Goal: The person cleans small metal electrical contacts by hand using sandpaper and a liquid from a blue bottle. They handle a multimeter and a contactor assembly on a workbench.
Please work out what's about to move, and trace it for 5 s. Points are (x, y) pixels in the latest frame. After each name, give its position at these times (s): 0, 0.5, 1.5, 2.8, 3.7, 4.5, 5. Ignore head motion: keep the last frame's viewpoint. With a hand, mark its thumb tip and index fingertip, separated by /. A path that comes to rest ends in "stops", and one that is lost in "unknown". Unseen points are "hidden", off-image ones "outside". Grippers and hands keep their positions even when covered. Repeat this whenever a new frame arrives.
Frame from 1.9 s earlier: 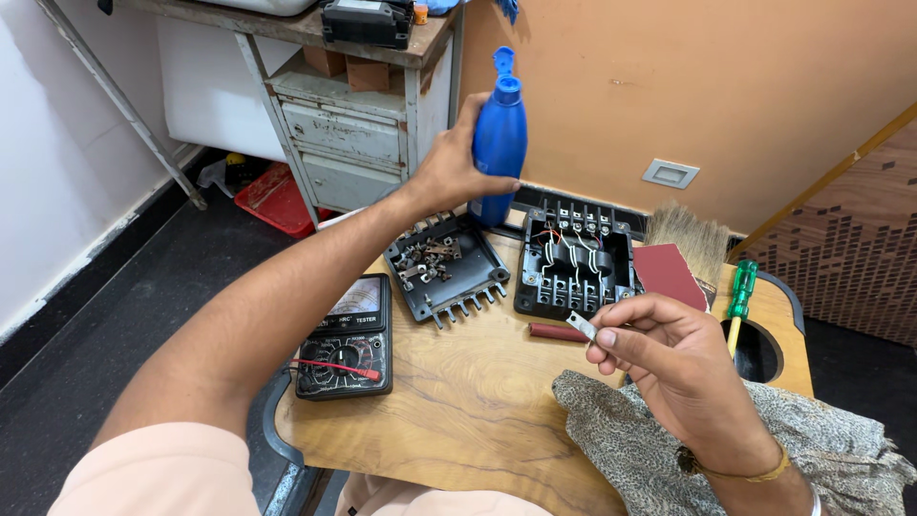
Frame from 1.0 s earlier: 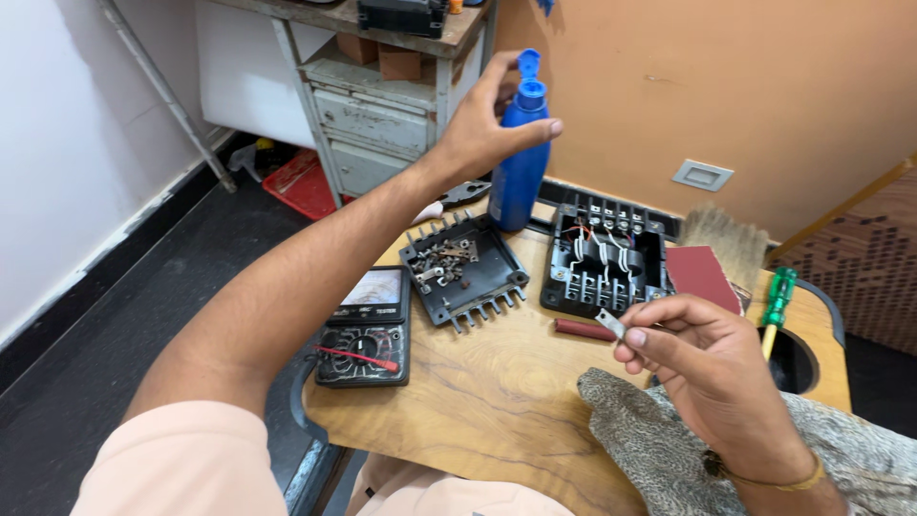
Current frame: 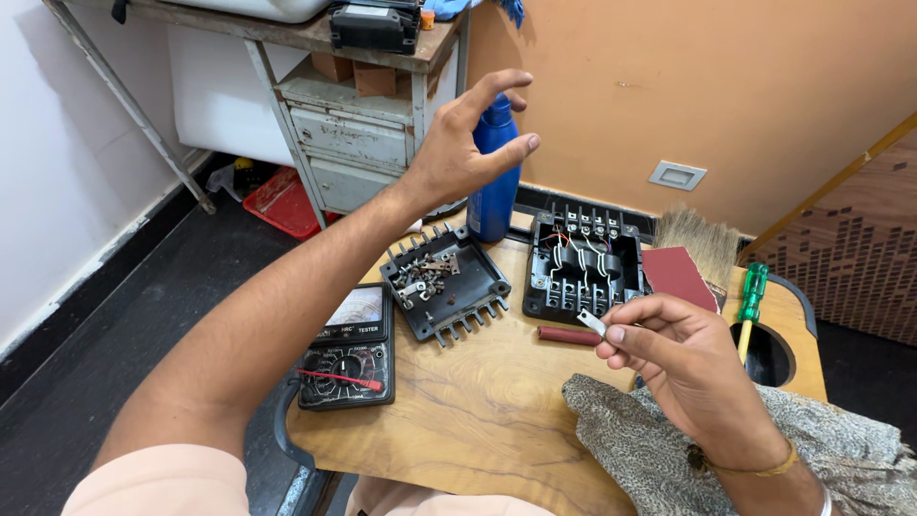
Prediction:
flat metal contact strip: (593, 322) (592, 329) (558, 348) (586, 357) (599, 370) (599, 376) (599, 368)
grey patterned cloth: (731, 451) (731, 451) (731, 451) (750, 449) stops
left hand: (532, 144)/(527, 81) (536, 207)/(527, 166) (539, 346)/(543, 359) (567, 352)/(574, 366) (583, 367)/(586, 379) (585, 375)/(593, 382) (585, 377)/(595, 376)
right hand: (625, 330)/(618, 319) (628, 326)/(615, 320) (601, 347)/(592, 339) (642, 378)/(660, 357) (617, 381)/(615, 359) (625, 369)/(621, 348) (626, 372)/(622, 352)

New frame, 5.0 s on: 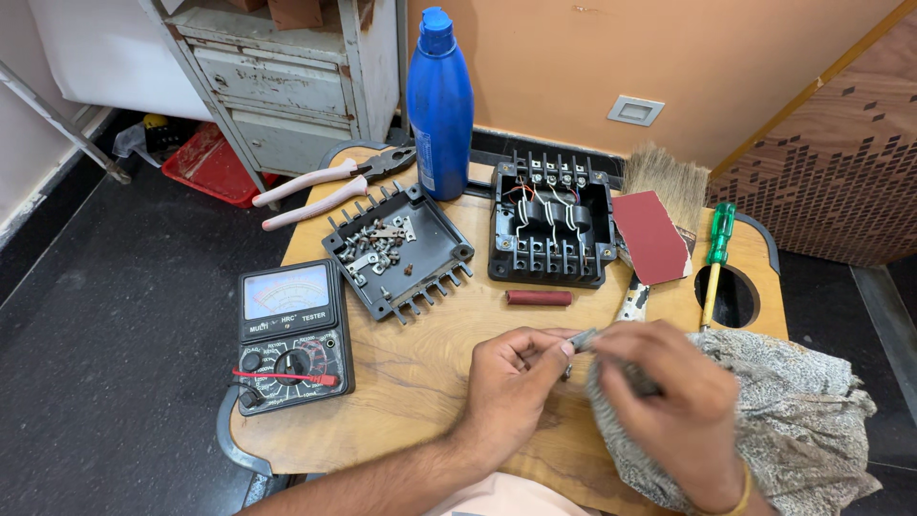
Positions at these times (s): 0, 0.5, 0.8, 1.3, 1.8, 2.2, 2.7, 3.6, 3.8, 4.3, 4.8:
flat metal contact strip: (580, 341) (585, 360) (590, 359) (583, 365) (588, 378) hidden hidden hidden (582, 381) (580, 362) (577, 344)
left hand: (567, 352)/(577, 350) (574, 373)/(570, 364) (574, 371)/(571, 364) (575, 376)/(571, 365) (578, 386)/(571, 377) (573, 410)/(582, 408) (581, 390)/(576, 381) (574, 379)/(579, 379) (573, 384)/(577, 377) (586, 388)/(585, 382) (556, 345)/(554, 352)
right hand: (612, 348)/(608, 328) (605, 366)/(600, 348) (638, 356)/(628, 334) (586, 379)/(591, 351) (622, 391)/(609, 366) (627, 418)/(636, 368) (615, 381)/(619, 368) (604, 392)/(587, 367) (601, 394)/(594, 368) (597, 376)/(589, 362) (646, 348)/(636, 322)

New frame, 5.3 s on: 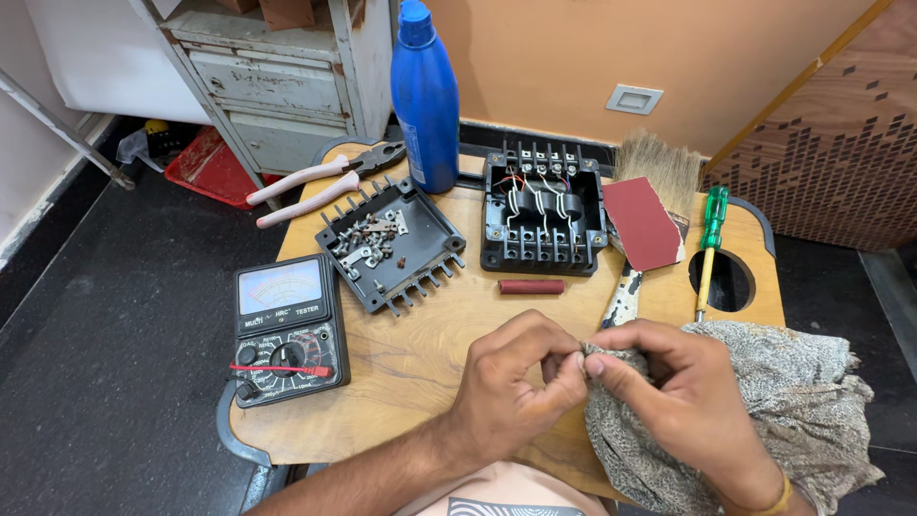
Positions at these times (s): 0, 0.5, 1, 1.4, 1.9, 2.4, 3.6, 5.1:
grey patterned cloth: (742, 410) (741, 417) (747, 414) (745, 411) (743, 411) (743, 415) (753, 416) (767, 425)
left hand: (577, 364)/(574, 357) (560, 350)/(556, 341) (586, 383)/(592, 356) (579, 357)/(579, 335) (590, 354)/(588, 337) (584, 349)/(581, 337) (586, 341)/(584, 342) (604, 344)/(597, 347)
right hand: (594, 365)/(590, 342) (668, 336)/(646, 320) (604, 368)/(594, 348) (608, 347)/(599, 317) (615, 338)/(613, 308) (609, 343)/(644, 350) (602, 351)/(600, 320) (617, 343)/(612, 330)

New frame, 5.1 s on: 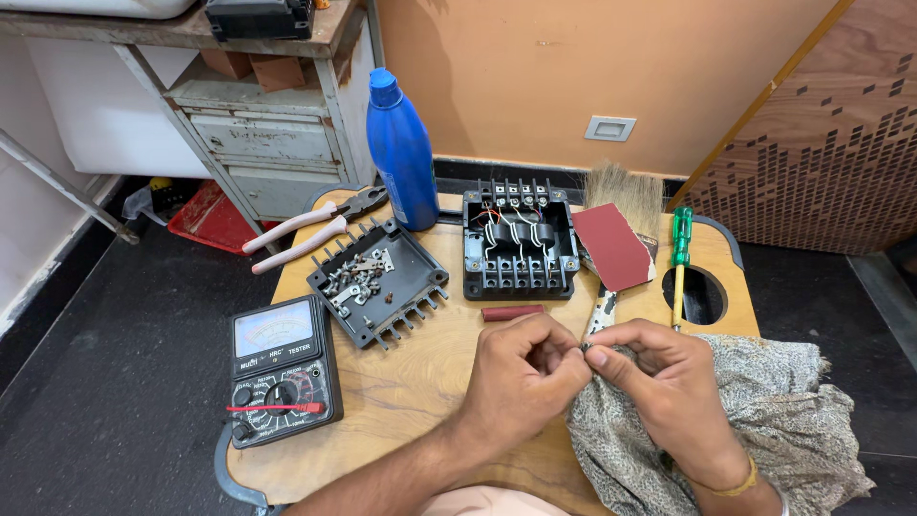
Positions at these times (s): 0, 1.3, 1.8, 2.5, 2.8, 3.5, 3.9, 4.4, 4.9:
flat metal contact strip: hidden (483, 322) (490, 326) (498, 341) (475, 334) (519, 319) (491, 162) (487, 189) (481, 194)
grey patterned cloth: (724, 427) (717, 421) (693, 423) (669, 407) stops
left hand: (580, 360)/(575, 363) (489, 308)/(494, 319) (503, 315)/(505, 326) (531, 341)/(542, 331) (506, 321)/(521, 328) (521, 367)/(487, 375) (513, 330)/(517, 315) (521, 334)/(521, 305) (533, 350)/(524, 304)
right hand: (596, 358)/(591, 347) (587, 378)/(597, 390) (569, 386)/(564, 348) (565, 341)/(561, 366) (583, 316)/(559, 335) (597, 284)/(584, 296) (525, 145)/(527, 151) (505, 181)/(506, 187) (507, 179)/(502, 191)

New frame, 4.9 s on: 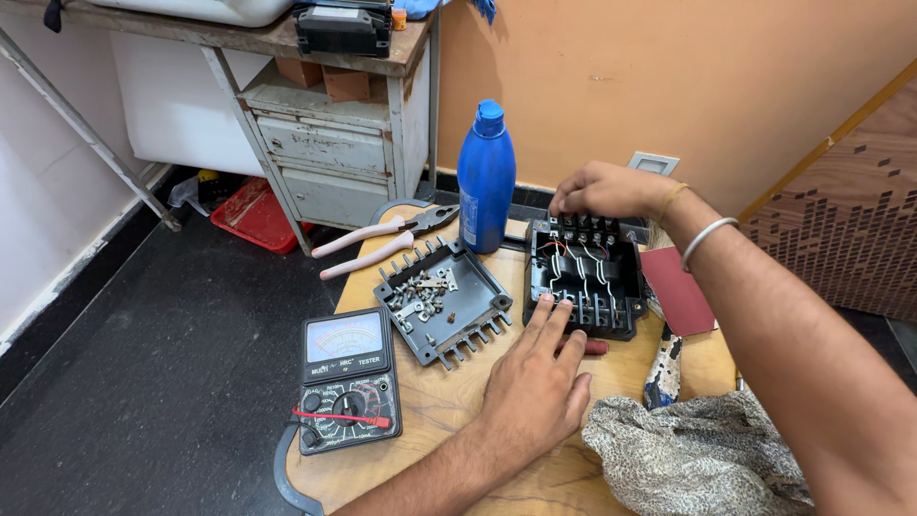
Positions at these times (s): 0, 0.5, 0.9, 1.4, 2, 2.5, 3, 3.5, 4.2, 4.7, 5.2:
grey patterned cloth: (695, 456) (695, 456) (695, 456) (695, 456) (695, 456) (695, 456) (695, 456) (695, 456) (785, 473) (780, 484) (790, 484)
small metal screw: (598, 413) (598, 413) (598, 413) (595, 411) (648, 409) (641, 409) hidden hidden hidden hidden hidden
small square metal contact: hidden hidden hidden hidden hidden hidden (528, 285) (573, 369) (606, 415) hidden hidden
left hand: (584, 380)/(576, 332) (554, 361)/(568, 325) (539, 342)/(550, 313) (563, 367)/(575, 336) (422, 270)/(426, 260) (445, 276)/(438, 269) (522, 291)/(531, 296) (553, 369)/(566, 377) (602, 430)/(595, 419) (625, 445)/(638, 427) (637, 432)/(629, 421)
right hand: (560, 206)/(552, 216) (564, 262)/(557, 233) (666, 487)/(624, 459) (602, 436)/(590, 401) (653, 417)/(648, 402) (659, 408)/(650, 396) (635, 418)/(626, 404) (597, 413)/(587, 395) (686, 451)/(680, 419) (631, 430)/(628, 406) (648, 414)/(646, 401)

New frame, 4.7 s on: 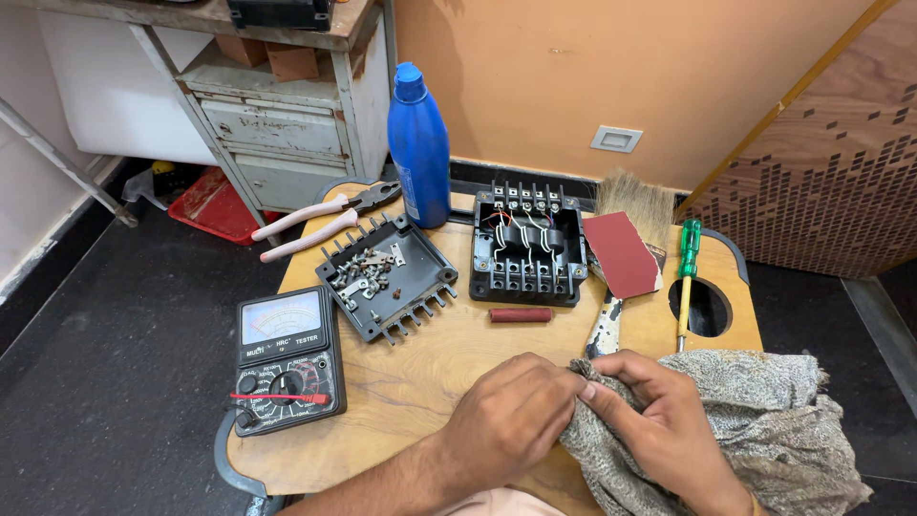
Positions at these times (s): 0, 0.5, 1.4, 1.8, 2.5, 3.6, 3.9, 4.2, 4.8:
grey patterned cloth: (716, 433) (722, 430) (717, 430) (722, 427) (709, 429) (684, 435) stops
small square metal contact: hidden hidden hidden (587, 372) hidden (548, 359) (500, 330) (498, 327) (517, 338)
rolled red sandpaper: (520, 315) (520, 315) (520, 315) (520, 315) (520, 315) (520, 315) (520, 315) (520, 309) (568, 315)
left hand: (570, 406)/(579, 387) (584, 393)/(578, 383) (578, 382)/(567, 361) (586, 384)/(581, 369) (551, 351)/(558, 360) (541, 364)/(538, 361) (493, 336)/(492, 338) (494, 332)/(489, 328) (513, 333)/(501, 332)
right hand: (585, 393)/(583, 370) (599, 376)/(597, 364) (594, 380)/(587, 357) (599, 382)/(600, 373) (554, 450)/(559, 414) (672, 245)/(673, 240) (565, 330)/(564, 317) (524, 319)/(531, 308) (586, 328)/(577, 306)

